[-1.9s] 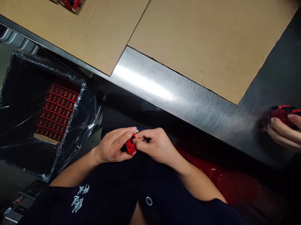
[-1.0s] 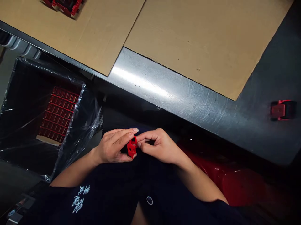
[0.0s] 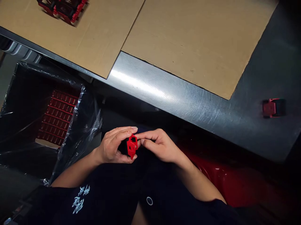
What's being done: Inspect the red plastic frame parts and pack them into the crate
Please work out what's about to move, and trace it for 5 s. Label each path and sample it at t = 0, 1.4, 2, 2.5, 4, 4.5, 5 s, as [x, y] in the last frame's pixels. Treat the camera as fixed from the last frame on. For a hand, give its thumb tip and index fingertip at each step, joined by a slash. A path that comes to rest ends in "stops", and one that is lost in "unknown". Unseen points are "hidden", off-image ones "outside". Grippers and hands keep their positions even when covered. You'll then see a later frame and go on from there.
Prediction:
red and black plastic frame: [132, 146] [130, 136] [131, 133] [133, 137] hidden hidden hidden
left hand: [138, 157]/[134, 131] [136, 151]/[129, 123] [136, 147]/[129, 121] [132, 140]/[126, 137] unknown
right hand: [140, 142]/[132, 144] [133, 149]/[130, 137] [134, 146]/[133, 132] [137, 137]/[133, 131] [118, 128]/[125, 125] [123, 125]/[123, 123] [227, 108]/[274, 103]

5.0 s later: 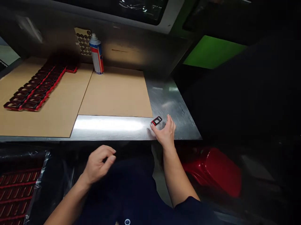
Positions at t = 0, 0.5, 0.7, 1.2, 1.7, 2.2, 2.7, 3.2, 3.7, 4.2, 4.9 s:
red and black plastic frame: [157, 121] [121, 154] [113, 166] [112, 169] [115, 171] [116, 173] [114, 172] [117, 172] [117, 168] [115, 160] [114, 166]
left hand: [111, 157]/[112, 161] [114, 150]/[115, 143] [109, 158]/[111, 151] [109, 163]/[110, 153] [107, 168]/[112, 153] [109, 168]/[112, 155] [108, 166]/[110, 153] [109, 168]/[109, 152] [110, 171]/[107, 151] [113, 173]/[103, 150] [114, 172]/[102, 153]
right hand: [152, 125]/[165, 116] [119, 164]/[115, 143] [110, 175]/[106, 150] [109, 179]/[106, 162] [108, 183]/[107, 164] [119, 150]/[115, 161] [115, 168]/[113, 169] [115, 155]/[115, 166] [111, 176]/[111, 174] [110, 172]/[108, 170] [115, 165]/[111, 160]

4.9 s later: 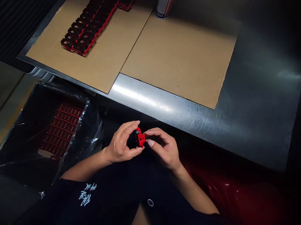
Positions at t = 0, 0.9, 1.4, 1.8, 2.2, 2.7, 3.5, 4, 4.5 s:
red and black plastic frame: [140, 138] [144, 144] [141, 140] [132, 136] [135, 138] [137, 140] [138, 154] [140, 156] [142, 157]
left hand: [142, 145]/[139, 124] [149, 159]/[130, 127] [142, 150]/[138, 122] [137, 149]/[132, 124] [138, 152]/[133, 126] [139, 152]/[136, 126] [140, 157]/[143, 145] [142, 161]/[145, 149] [143, 162]/[148, 150]
right hand: [147, 141]/[145, 134] [145, 138]/[139, 137] [142, 141]/[139, 136] [147, 136]/[143, 132] [142, 140]/[138, 137] [142, 140]/[138, 139] [141, 149]/[139, 157] [143, 153]/[140, 157] [146, 154]/[142, 158]

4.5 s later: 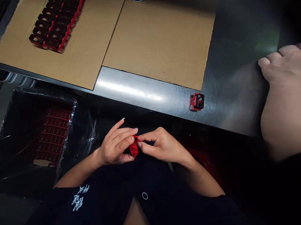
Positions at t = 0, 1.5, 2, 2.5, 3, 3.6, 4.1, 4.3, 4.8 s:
red and black plastic frame: [134, 148] [136, 145] [135, 144] [136, 143] [138, 145] [136, 146] [132, 146] [129, 139] [130, 136]
left hand: [137, 152]/[137, 140] [139, 152]/[138, 134] [139, 152]/[138, 134] [140, 152]/[138, 130] [141, 155]/[137, 131] [140, 153]/[140, 135] [136, 157]/[132, 134] [133, 153]/[127, 127] [134, 151]/[127, 124]
right hand: [138, 144]/[135, 149] [139, 141]/[139, 150] [146, 137]/[139, 134] [143, 136]/[139, 134] [148, 134]/[143, 134] [144, 143]/[138, 145] [142, 144]/[136, 148] [134, 151]/[129, 145] [132, 151]/[132, 143]

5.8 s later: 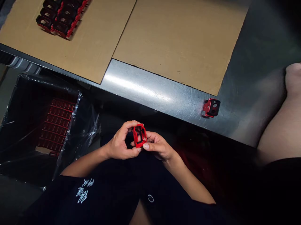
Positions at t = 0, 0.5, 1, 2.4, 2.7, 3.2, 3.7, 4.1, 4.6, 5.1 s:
red and black plastic frame: [140, 136] [140, 136] [141, 143] [141, 147] [141, 147] [141, 147] [141, 147] [140, 147] [140, 148] [143, 147]
left hand: [140, 148]/[139, 123] [142, 151]/[140, 121] [143, 149]/[145, 127] [142, 153]/[147, 133] [143, 154]/[147, 132] [143, 154]/[146, 132] [143, 154]/[148, 131] [143, 154]/[146, 132] [143, 156]/[146, 133] [144, 155]/[150, 131]
right hand: [143, 146]/[137, 140] [143, 145]/[134, 144] [144, 135]/[140, 132] [144, 139]/[140, 137] [142, 140]/[140, 139] [144, 138]/[140, 138] [145, 139]/[140, 139] [144, 138]/[140, 140] [144, 140]/[140, 140] [146, 139]/[142, 140]

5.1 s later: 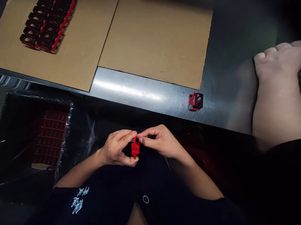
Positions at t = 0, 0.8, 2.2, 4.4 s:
red and black plastic frame: [135, 148] [135, 147] [133, 129] hidden
left hand: [138, 155]/[138, 131] [139, 155]/[138, 131] [126, 144]/[125, 122] unknown
right hand: [138, 139]/[135, 141] [140, 140]/[135, 140] [137, 136]/[135, 128] [113, 136]/[114, 133]

